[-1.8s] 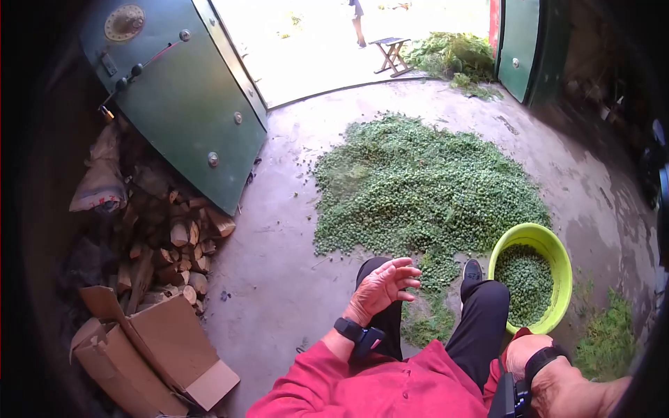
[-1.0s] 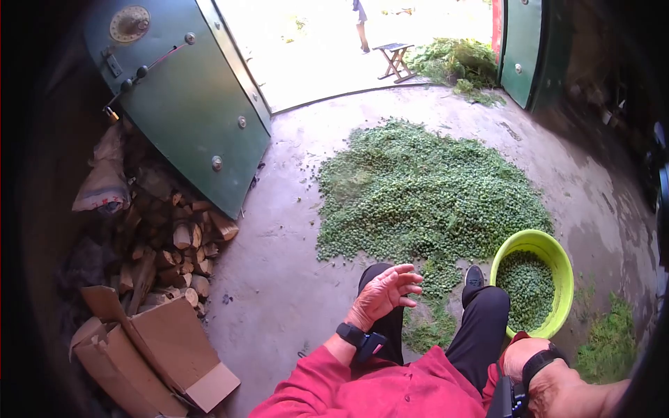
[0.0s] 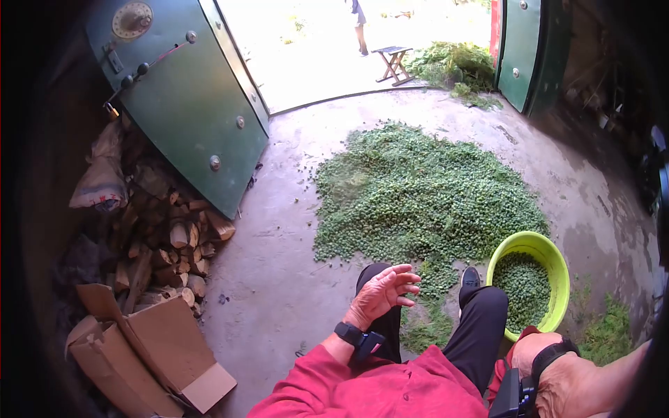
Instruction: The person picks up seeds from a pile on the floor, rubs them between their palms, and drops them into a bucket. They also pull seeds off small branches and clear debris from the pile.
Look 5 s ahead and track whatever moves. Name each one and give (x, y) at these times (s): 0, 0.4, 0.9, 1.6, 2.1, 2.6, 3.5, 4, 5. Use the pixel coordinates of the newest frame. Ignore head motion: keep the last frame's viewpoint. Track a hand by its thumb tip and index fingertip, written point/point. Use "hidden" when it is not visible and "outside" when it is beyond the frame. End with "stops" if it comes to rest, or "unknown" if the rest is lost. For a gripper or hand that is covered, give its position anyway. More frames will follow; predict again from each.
handful of green seeds: hidden hidden hidden hidden hidden hidden (440, 192) (439, 203) (446, 212)
left hand: (392, 272)/(410, 267) (390, 270)/(408, 265) (412, 203)/(429, 208) (371, 197)/(381, 200) (349, 198)/(364, 195) (371, 189)/(383, 194) (407, 190)/(423, 195) (425, 185)/(442, 184) (436, 195)/(450, 194)

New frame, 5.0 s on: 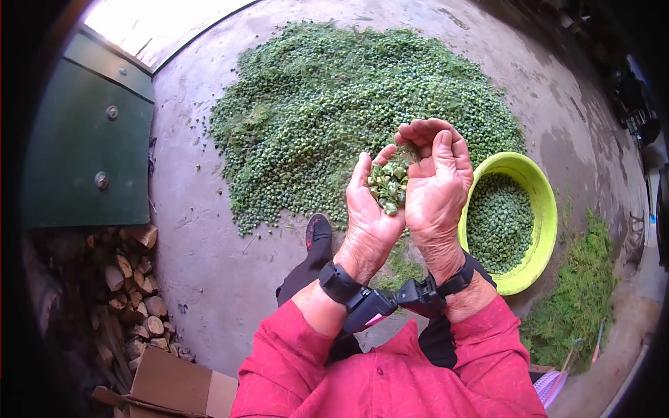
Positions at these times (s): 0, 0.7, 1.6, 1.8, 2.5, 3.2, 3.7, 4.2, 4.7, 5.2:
handful of green seeds: (390, 183) (371, 169) (375, 167) (376, 170) (388, 173) (391, 177) (387, 188) (388, 184) (382, 177) (391, 179)
left hand: (366, 152)/(392, 146) (343, 142)/(371, 127) (353, 141)/(381, 129) (355, 143)/(382, 132) (359, 145)/(387, 134) (366, 147)/(392, 141) (373, 148)/(394, 149) (372, 147)/(391, 144) (361, 141)/(389, 136) (368, 145)/(394, 143)
right hand: (449, 131)/(429, 121) (417, 171)/(411, 155) (385, 184)/(387, 164) (383, 183)/(386, 168) (413, 146)/(409, 138) (412, 151)/(404, 141) (393, 163)/(389, 158) (397, 158)/(389, 140) (405, 177)/(398, 171) (405, 152)/(401, 141)

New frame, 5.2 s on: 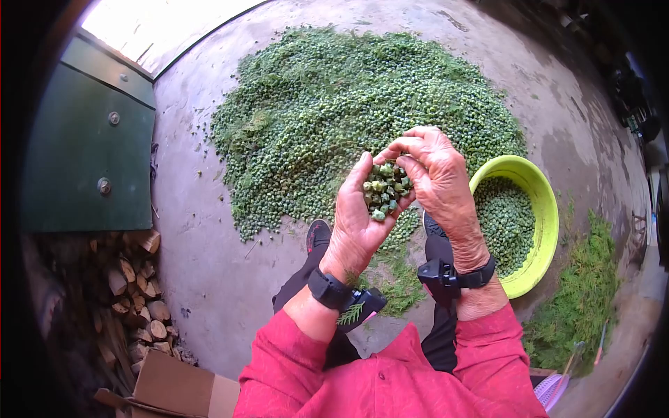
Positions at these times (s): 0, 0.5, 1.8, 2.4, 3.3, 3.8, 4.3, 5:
handful of green seeds: (386, 188) (384, 186) (369, 175) (387, 181) (389, 180) (390, 184) (398, 181) (405, 178)
left hand: (362, 154)/(389, 152) (362, 151)/(389, 150) (344, 146)/(355, 133) (319, 151)/(361, 137) (346, 149)/(349, 135) (347, 148)/(353, 136) (352, 142)/(362, 138) (388, 166)/(394, 163)
right hand: (399, 161)/(394, 150) (409, 149)/(407, 142) (422, 153)/(405, 142) (425, 150)/(403, 147) (417, 156)/(395, 154) (411, 159)/(385, 151) (421, 155)/(398, 154) (433, 148)/(401, 149)

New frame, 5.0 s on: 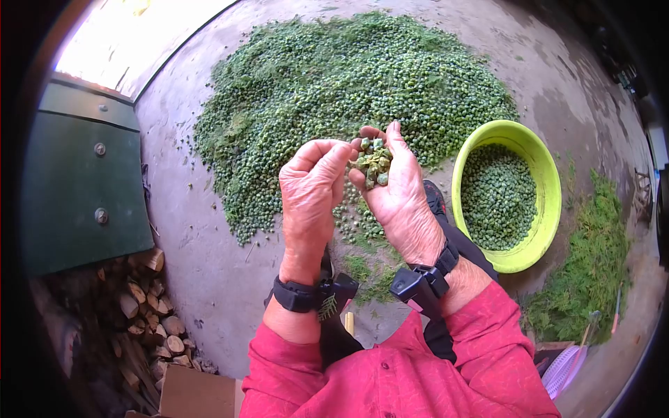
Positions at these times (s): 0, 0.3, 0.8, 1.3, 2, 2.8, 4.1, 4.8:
handful of green seeds: (374, 161) (378, 159) (382, 154) (371, 173) (370, 167) (386, 161) (395, 166) hidden
left hand: (345, 152)/(351, 148) (361, 164)/(362, 155) (368, 182)/(374, 182) (361, 163)/(363, 147) (341, 155)/(349, 155) (266, 146)/(313, 120) (266, 149)/(307, 135) (299, 139)/(328, 136)
right hand: (400, 123)/(365, 131) (405, 120)/(370, 125) (410, 114)/(374, 121) (383, 122)/(357, 140) (388, 119)/(355, 138) (397, 121)/(379, 133) (408, 126)/(388, 138) (539, 190)/(526, 184)

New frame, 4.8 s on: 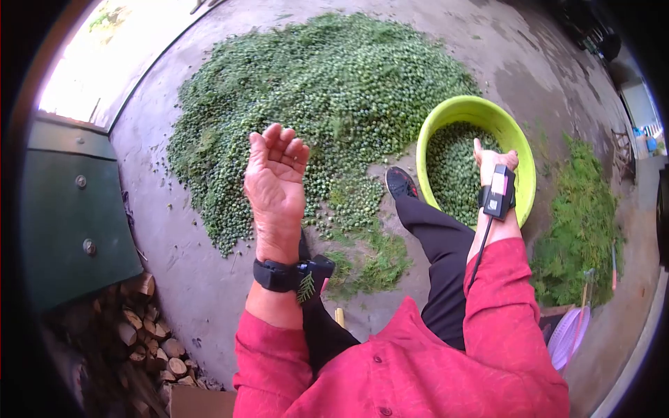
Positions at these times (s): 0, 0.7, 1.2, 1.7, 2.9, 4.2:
left hand: (250, 137)/(275, 130) (231, 159)/(248, 151) (220, 198)/(236, 191) (253, 245)/(274, 241) (223, 200)/(237, 202) (213, 177)/(238, 159)
right hand: (507, 157)/(493, 154) (393, 141)/(387, 142) (339, 177)/(336, 179) (313, 186)/(314, 184) (304, 177)/(300, 164) (232, 163)/(229, 146)

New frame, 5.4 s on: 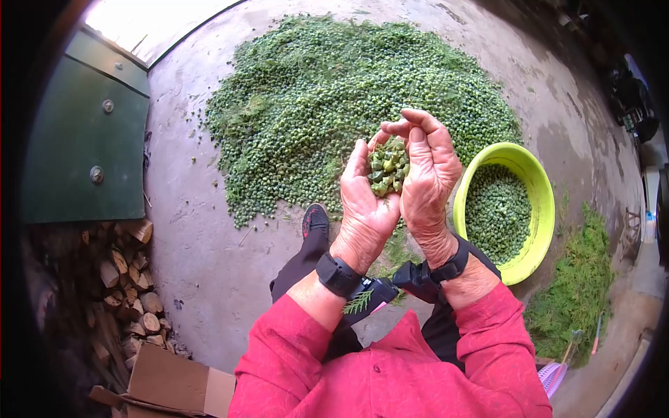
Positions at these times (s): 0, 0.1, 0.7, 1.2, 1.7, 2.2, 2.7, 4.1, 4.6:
handful of green seeds: (386, 166) (389, 167) (379, 164) (383, 168) (393, 176) (373, 158) (367, 157) (376, 159) (389, 164)
right hand: (415, 127)/(406, 114) (422, 127)/(415, 111) (426, 108)/(418, 99) (420, 112)/(415, 117) (392, 150)/(388, 139) (414, 153)/(407, 146) (377, 165)/(373, 151) (429, 118)/(421, 111) (431, 118)/(421, 110)

